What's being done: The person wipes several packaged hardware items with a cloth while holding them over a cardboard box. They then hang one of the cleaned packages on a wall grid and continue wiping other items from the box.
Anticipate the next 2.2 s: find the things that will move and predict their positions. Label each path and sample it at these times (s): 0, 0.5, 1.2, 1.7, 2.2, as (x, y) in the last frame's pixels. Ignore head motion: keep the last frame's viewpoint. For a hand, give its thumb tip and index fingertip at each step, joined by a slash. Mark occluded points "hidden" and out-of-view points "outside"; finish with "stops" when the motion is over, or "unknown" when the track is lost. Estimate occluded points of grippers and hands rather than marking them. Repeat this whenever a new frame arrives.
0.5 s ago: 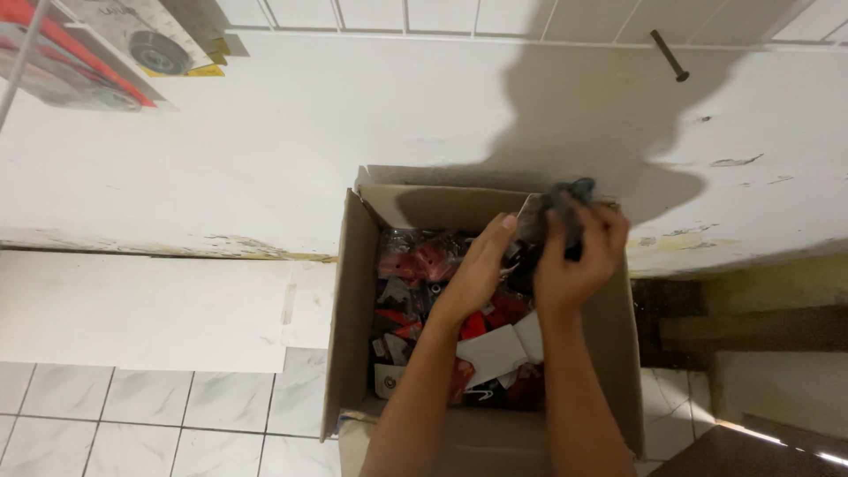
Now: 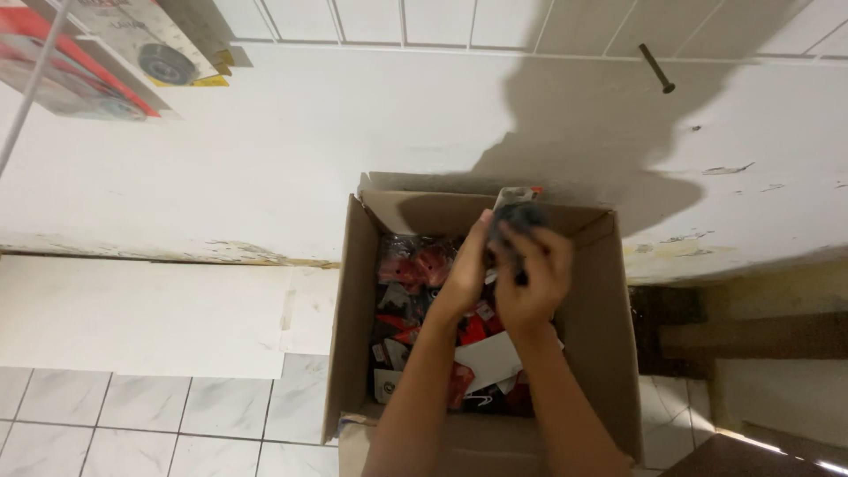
small packaged hardware item: (511, 219) (477, 216) (496, 214) (498, 218) (476, 211)
dark gray cloth: (519, 231) (511, 243) (509, 248) (516, 247) (502, 249)
left hand: (491, 202)/(492, 198) (447, 182)/(454, 190) (485, 200)/(493, 195) (479, 200)/(492, 196) (447, 201)/(470, 197)
right hand: (500, 233)/(511, 225) (505, 226)/(510, 235) (496, 234)/(513, 242) (510, 234)/(523, 241) (500, 236)/(510, 238)

